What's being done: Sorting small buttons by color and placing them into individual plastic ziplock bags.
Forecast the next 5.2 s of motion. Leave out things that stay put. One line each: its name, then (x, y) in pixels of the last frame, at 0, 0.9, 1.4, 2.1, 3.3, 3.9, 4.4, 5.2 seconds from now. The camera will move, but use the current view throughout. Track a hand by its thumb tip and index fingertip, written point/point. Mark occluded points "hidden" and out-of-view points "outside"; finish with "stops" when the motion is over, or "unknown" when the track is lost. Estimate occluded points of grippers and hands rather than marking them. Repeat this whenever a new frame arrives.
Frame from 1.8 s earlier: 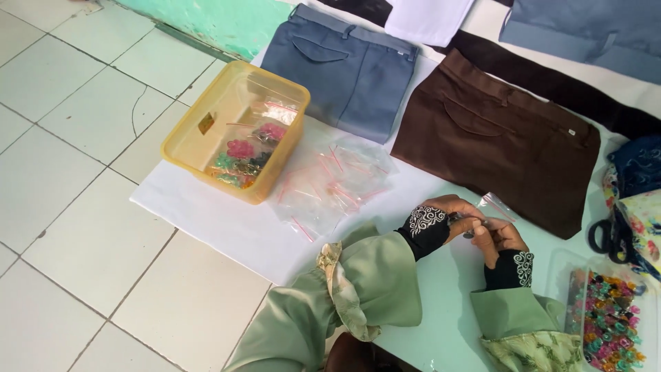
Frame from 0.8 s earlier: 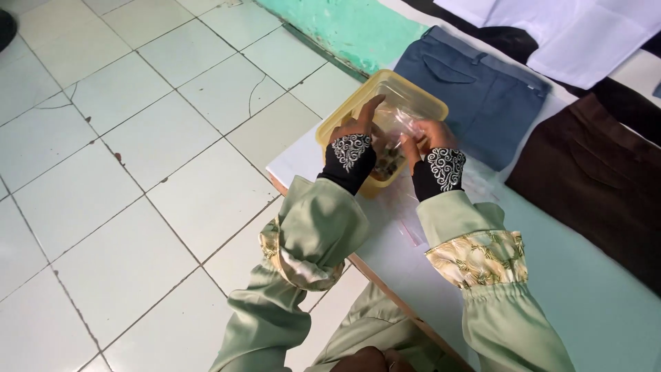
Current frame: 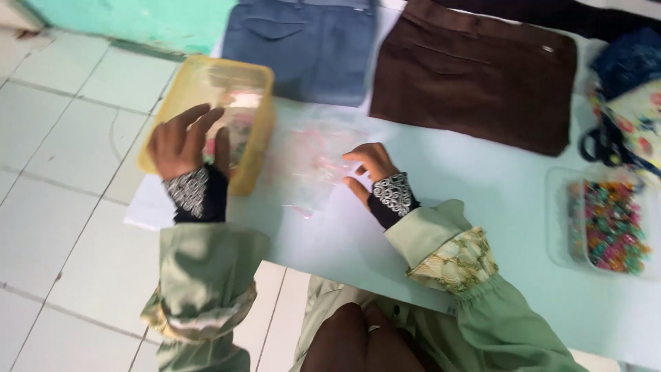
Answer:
left hand: (223, 131)/(224, 113) (606, 231)/(622, 220) (655, 210)/(631, 202) (582, 224)/(570, 212) outside/(655, 193) (633, 199)/(644, 190) (637, 203)/(656, 190) (622, 195)/(587, 213)
right hand: (346, 179)/(344, 158) outside (599, 219)/(613, 211) (587, 241)/(587, 235) (598, 238)/(602, 230) (656, 231)/(647, 218) (650, 222)/(647, 221) (598, 223)/(604, 213)

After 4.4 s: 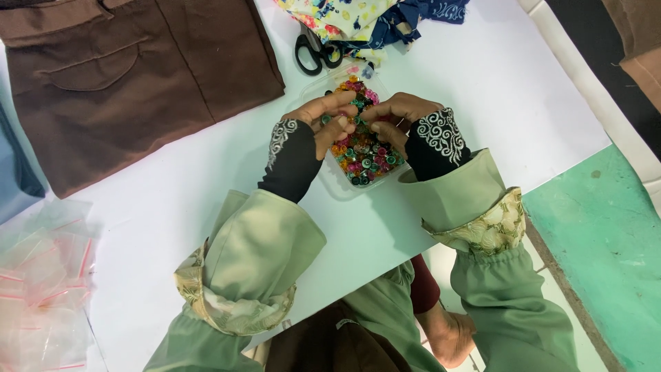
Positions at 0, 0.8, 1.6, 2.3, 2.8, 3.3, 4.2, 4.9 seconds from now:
left hand: (337, 118)/(346, 89) (332, 110)/(326, 143) (218, 203)/(210, 182) (209, 207)/(186, 178) (331, 167)/(327, 142) (361, 144)/(360, 127) (364, 137)/(366, 117) (354, 129)/(355, 113)
right hand: (370, 117)/(375, 113) (357, 131)/(355, 118) (214, 209)/(202, 200) (277, 173)/(256, 159) (364, 189)/(365, 185) (382, 119)/(376, 114) (358, 99)/(363, 99) (369, 128)/(365, 121)

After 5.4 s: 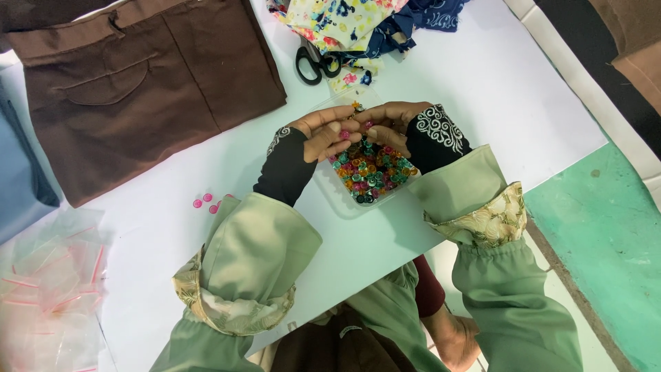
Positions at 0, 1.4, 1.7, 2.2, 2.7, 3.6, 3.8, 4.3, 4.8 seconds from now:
left hand: (340, 126)/(351, 109) (376, 146)/(367, 150) (385, 147)/(374, 136) (302, 164)/(299, 147) (196, 203)/(196, 190) (176, 199)/(179, 187) (171, 200)/(176, 188) (186, 200)/(189, 187) (324, 186)/(327, 179)
right hand: (370, 127)/(364, 120) (378, 140)/(389, 139) (376, 144)/(392, 143) (370, 146)/(361, 136) (233, 188)/(218, 184) (215, 192)/(202, 190) (194, 211)/(191, 210) (202, 248)/(215, 247) (355, 164)/(353, 160)

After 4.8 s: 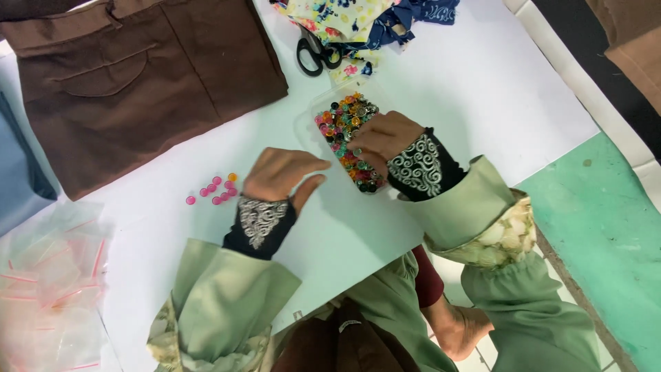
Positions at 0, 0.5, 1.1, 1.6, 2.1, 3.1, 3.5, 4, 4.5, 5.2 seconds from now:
bunch of pink buttons: (216, 191) (216, 191) (216, 191) (216, 191) (216, 191) (216, 191) (216, 191) (216, 191) (205, 192) (195, 192)
orange button: (232, 177) (232, 177) (232, 177) (232, 177) (239, 173) (251, 167) hidden hidden hidden hidden
left hand: (323, 172)/(327, 165) (371, 151)/(368, 150) (360, 153)/(365, 124) (341, 156)/(344, 138) (178, 191)/(177, 178) (204, 200)/(183, 173) (207, 209)/(177, 170) stops
right hand: (353, 151)/(351, 147) (380, 162)/(377, 152) (374, 174)/(376, 162) (362, 146)/(382, 142) (229, 181)/(220, 175) (256, 168)/(252, 166) (275, 133)/(262, 126) (214, 175)/(207, 181) (218, 185)/(209, 178) (209, 192)/(201, 186)

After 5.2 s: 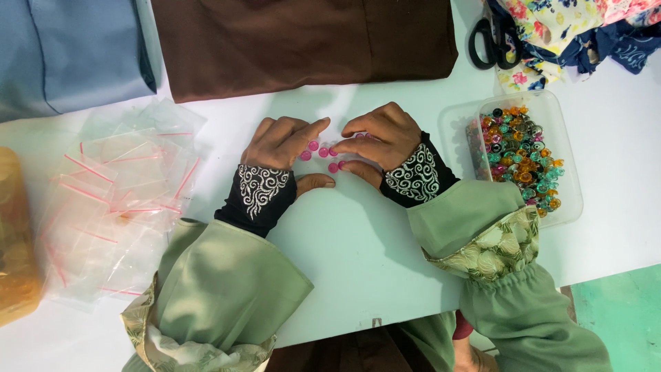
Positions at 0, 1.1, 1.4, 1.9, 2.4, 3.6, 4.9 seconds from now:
empty clear ziplock bag: hidden hidden hidden hidden hidden (48, 258) (311, 145)
bunch of pink buttons: (325, 153) (334, 154) (339, 152) (329, 156) stops
left hand: (331, 175)/(327, 123) (319, 161)/(317, 137) (328, 168)/(319, 136) (331, 176)/(316, 126) (178, 212)/(121, 178) (72, 278)/outside (301, 143)/(294, 138)
right hand: (341, 158)/(336, 149) (360, 157)/(346, 131) (356, 157)/(342, 133) (343, 152)/(337, 128) (309, 181)/(294, 155) (74, 217)/(75, 209) (326, 165)/(319, 152)

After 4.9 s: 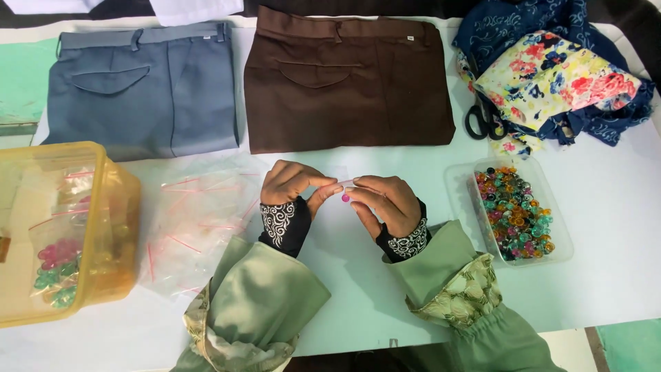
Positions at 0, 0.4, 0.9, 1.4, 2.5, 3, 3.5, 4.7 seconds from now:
empty clear ziplock bag: (344, 185) (350, 193) (353, 190) (349, 199) (341, 173) (336, 203) (332, 207) (330, 196)
left hand: (337, 184)/(333, 180) (348, 195)/(343, 191) (343, 193)/(339, 192) (345, 195)/(338, 194) (332, 180)/(317, 149) (357, 195)/(348, 166) (346, 192)/(343, 180) (354, 200)/(344, 185)
right hand: (353, 200)/(349, 190) (359, 194)/(354, 195) (364, 190)/(359, 192) (350, 201)/(343, 194) (356, 189)/(358, 182) (340, 211)/(335, 193) (333, 217)/(328, 196) (381, 195)/(376, 191)

